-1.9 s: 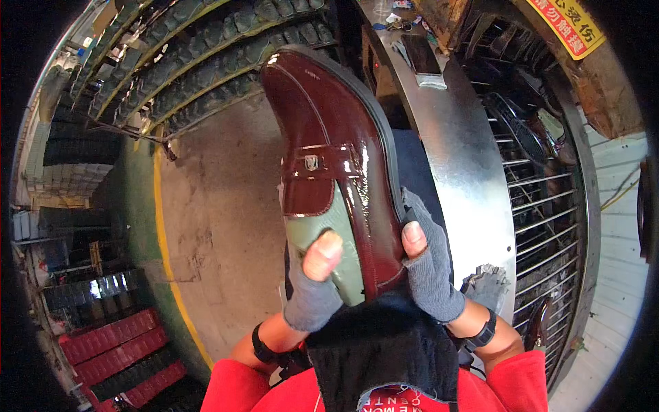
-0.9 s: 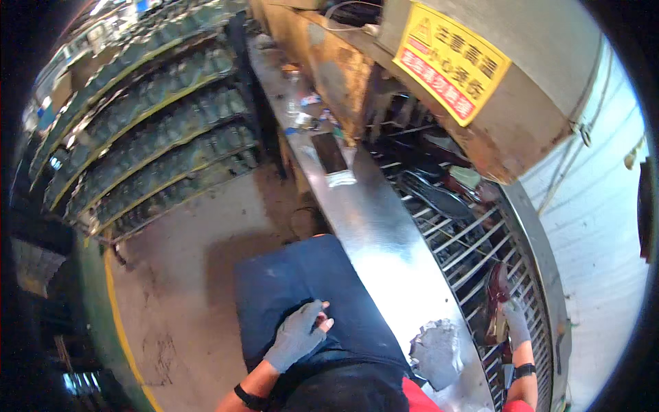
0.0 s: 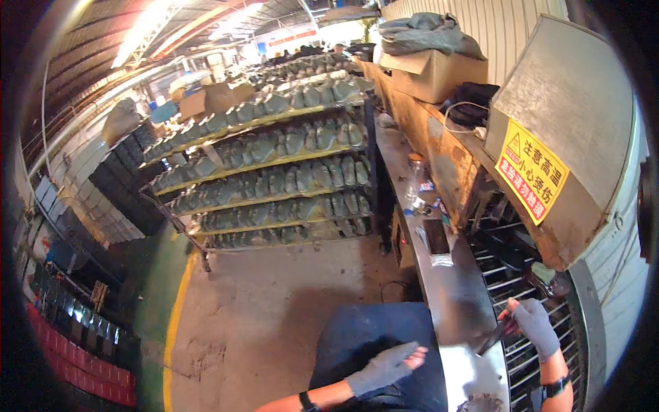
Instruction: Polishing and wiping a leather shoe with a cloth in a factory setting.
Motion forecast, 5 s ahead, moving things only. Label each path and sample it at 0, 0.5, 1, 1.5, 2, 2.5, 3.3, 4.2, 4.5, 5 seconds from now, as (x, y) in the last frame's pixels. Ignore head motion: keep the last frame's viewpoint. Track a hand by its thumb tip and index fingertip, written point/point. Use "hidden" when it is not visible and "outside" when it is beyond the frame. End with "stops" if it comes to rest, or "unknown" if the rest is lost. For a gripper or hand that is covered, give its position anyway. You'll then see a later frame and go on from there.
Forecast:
burgundy patent loafer on a green last: (546, 279) (543, 284) (540, 290) (476, 337) (474, 344) (399, 353) (403, 355) (402, 352) (396, 360) (380, 360)
black rubber shoe sole: (498, 334) (398, 349) (398, 351) (397, 354) (401, 353) (395, 342) (382, 320) (386, 328) (378, 337) (373, 335)
left hand: (417, 363)/(423, 349) (399, 361)/(396, 355) (399, 357)/(403, 359) (397, 356)/(400, 358) (401, 358)/(402, 352) (382, 310)/(401, 295) (371, 290)/(397, 281) (409, 356)/(411, 302) (405, 371)/(406, 319) (356, 382)/(343, 315)
right hand: (511, 299)/(505, 321) (523, 272)/(529, 260) (533, 302)/(540, 279) (482, 365)/(471, 362) (470, 364)/(491, 346) (440, 358)/(416, 350) (432, 345)/(402, 350) (433, 352)/(406, 352) (424, 360)/(394, 365) (434, 377)/(403, 378)

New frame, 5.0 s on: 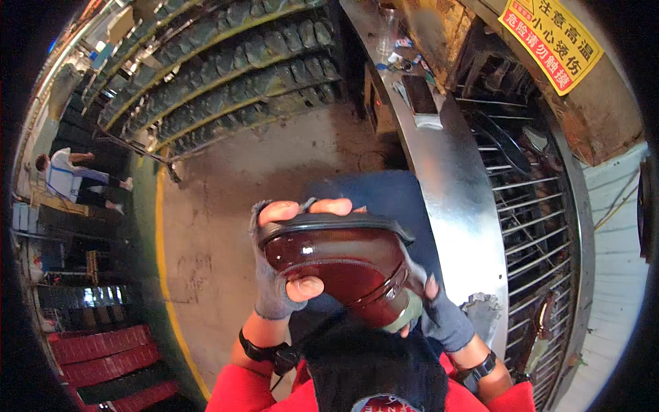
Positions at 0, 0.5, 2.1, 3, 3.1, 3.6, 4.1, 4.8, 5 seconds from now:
burgundy patent loafer on a green last: (345, 270) (421, 257) (401, 325) (346, 265) (347, 268) (359, 273) (370, 272) (391, 273) (392, 272)
black rubber shoe sole: (338, 222) (390, 252) (362, 323) (387, 250) (386, 254) (393, 231) (364, 206) (358, 283) (360, 304)
left hand: (311, 309)/(280, 197) (403, 229)/(403, 195) (364, 273)/(376, 288) (290, 218)/(347, 218) (289, 220)/(349, 222) (309, 256)/(354, 226) (364, 280)/(341, 222) (357, 186)/(376, 182) (364, 224)/(355, 184)
right hand: (428, 280)/(389, 277) (422, 280)/(420, 218) (384, 359)/(384, 288) (410, 275)/(406, 274) (389, 294)/(393, 286) (369, 289)/(393, 219) (376, 279)/(382, 209) (423, 254)/(374, 262) (420, 302)/(392, 278)

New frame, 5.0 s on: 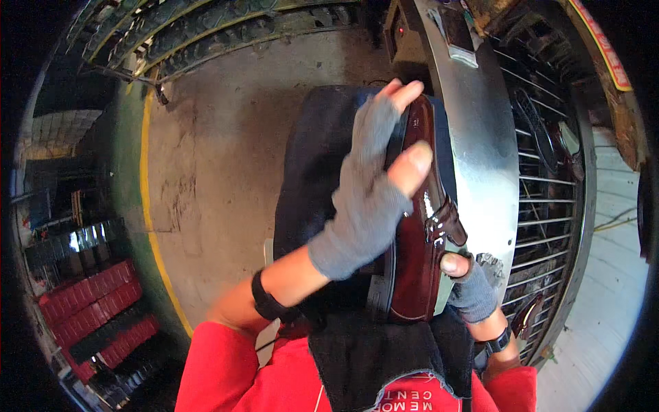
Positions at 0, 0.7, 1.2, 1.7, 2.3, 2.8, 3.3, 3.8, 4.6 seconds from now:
burgundy patent loafer on a green last: (423, 218) (410, 138) (412, 116) (478, 133) (538, 307) stops
black rubber shoe sole: (385, 252) (386, 131) (450, 128) hidden hidden hidden hidden hidden hidden
burgundy patent loafer on a green last: (568, 146) (568, 146) (568, 146) (568, 146) (568, 146) (568, 146) (568, 146) (562, 178) (549, 219)
black rubber shoe sole: (535, 130) (535, 130) (535, 130) (535, 130) (535, 130) (535, 130) (475, 175) (390, 161) (413, 184)
left hand: (420, 150)/(411, 96) (382, 167)/(381, 146) (397, 134)/(418, 104) (480, 232)/(494, 124) (414, 189)/(415, 169) (402, 186)/(405, 173) (465, 191)/(469, 159) (387, 181)/(387, 166) (416, 186)/(413, 175)
right hand: (452, 262)/(412, 223) (430, 151)/(404, 142) (485, 185)/(447, 128) (496, 189)/(461, 164) (544, 283)/(536, 273) (525, 172)/(533, 172) (553, 133)/(531, 156) (548, 164)/(554, 156) (555, 231)/(560, 221)

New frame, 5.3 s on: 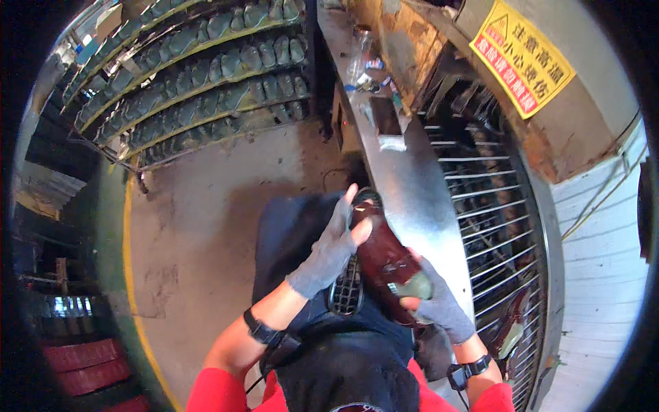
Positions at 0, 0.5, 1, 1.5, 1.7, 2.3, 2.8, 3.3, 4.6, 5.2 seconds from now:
burgundy patent loafer on a green last: (391, 263) (395, 264) (359, 265) (358, 265) (360, 268) (340, 285) (365, 288) (384, 268) (372, 338) (364, 240)
black rubber shoe sole: (350, 263) (350, 256) (334, 214) (333, 222) (334, 224) (317, 238) (354, 260) (366, 254) (351, 344) (395, 234)
left hand: (362, 219)/(362, 194) (364, 214)/(349, 189) (319, 173)/(357, 169) (328, 184)/(371, 183) (338, 205)/(373, 189) (340, 298)/(333, 219) (301, 317)/(334, 240) (365, 244)/(369, 229) (347, 286)/(356, 302) (329, 225)/(338, 211)
right hand: (407, 302)/(423, 248) (419, 258)/(387, 257) (392, 251)/(361, 253) (392, 255)/(361, 253) (394, 258)/(361, 257) (374, 279)/(341, 284) (438, 264)/(422, 246) (376, 292)/(384, 238) (359, 369)/(365, 306) (308, 389)/(317, 328)

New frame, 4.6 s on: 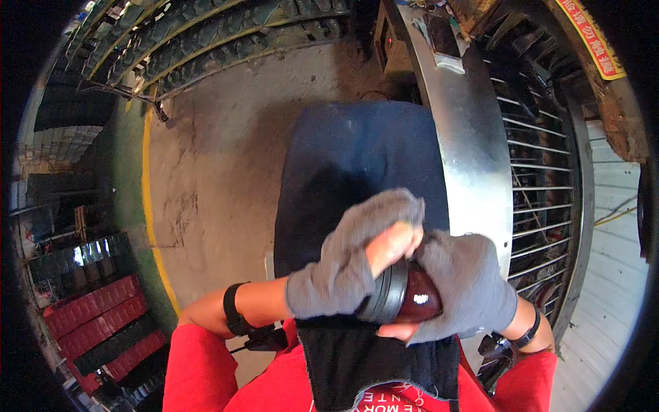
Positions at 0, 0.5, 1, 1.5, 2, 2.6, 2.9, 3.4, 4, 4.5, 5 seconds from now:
burgundy patent loafer on a green last: (418, 294) (452, 162) (371, 214) (401, 212) (426, 211) (428, 290) (366, 235) (360, 208) (396, 120) (438, 166) (412, 182)
black rubber shoe sole: (384, 294) (459, 165) (401, 208) (421, 165) (376, 133) (369, 236) (368, 238) (368, 253) (373, 139) (391, 179) (380, 182)
left hand: (400, 221)/(403, 243) (382, 134)/(390, 121) (314, 142)/(377, 150) (327, 171)/(383, 150) (376, 206)/(341, 149) (449, 79)/(443, 157) (393, 115)/(408, 119) (385, 167)/(371, 127) (370, 169)/(365, 149) (378, 191)/(375, 172) (365, 217)/(356, 192)
right hand: (393, 329)/(411, 249) (331, 360)/(351, 275) (439, 228)/(422, 240) (384, 237)/(428, 150) (431, 219)/(434, 137) (448, 196)/(399, 184) (442, 267)/(418, 233) (414, 239)/(399, 220) (416, 155)/(397, 147) (439, 247)/(423, 213) (427, 266)/(423, 217)

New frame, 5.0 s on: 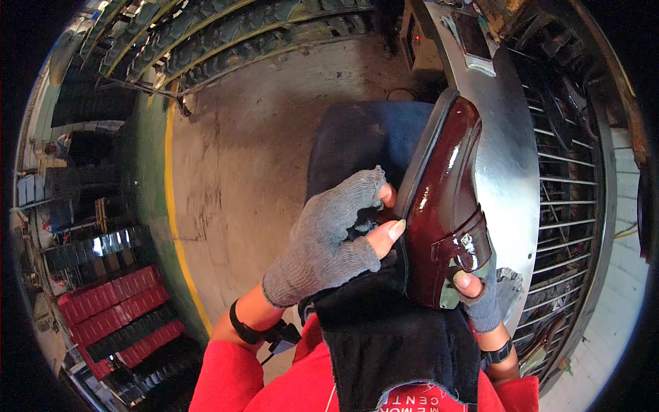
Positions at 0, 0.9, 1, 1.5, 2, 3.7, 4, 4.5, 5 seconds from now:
burgundy patent loafer on a green last: (446, 206) (563, 297) (556, 311) (565, 322) (575, 337) stops
left hand: (392, 228)/(384, 202) (423, 209)/(416, 200) (424, 205)/(415, 195) (423, 200)/(411, 194) (430, 190)/(413, 199) (435, 197)/(414, 204) (432, 191)/(413, 201) stops
right hand: (452, 278)/(449, 225) (557, 308)/(565, 297) (548, 320)/(560, 306) (492, 141)/(511, 116) (493, 134)/(507, 114) stops

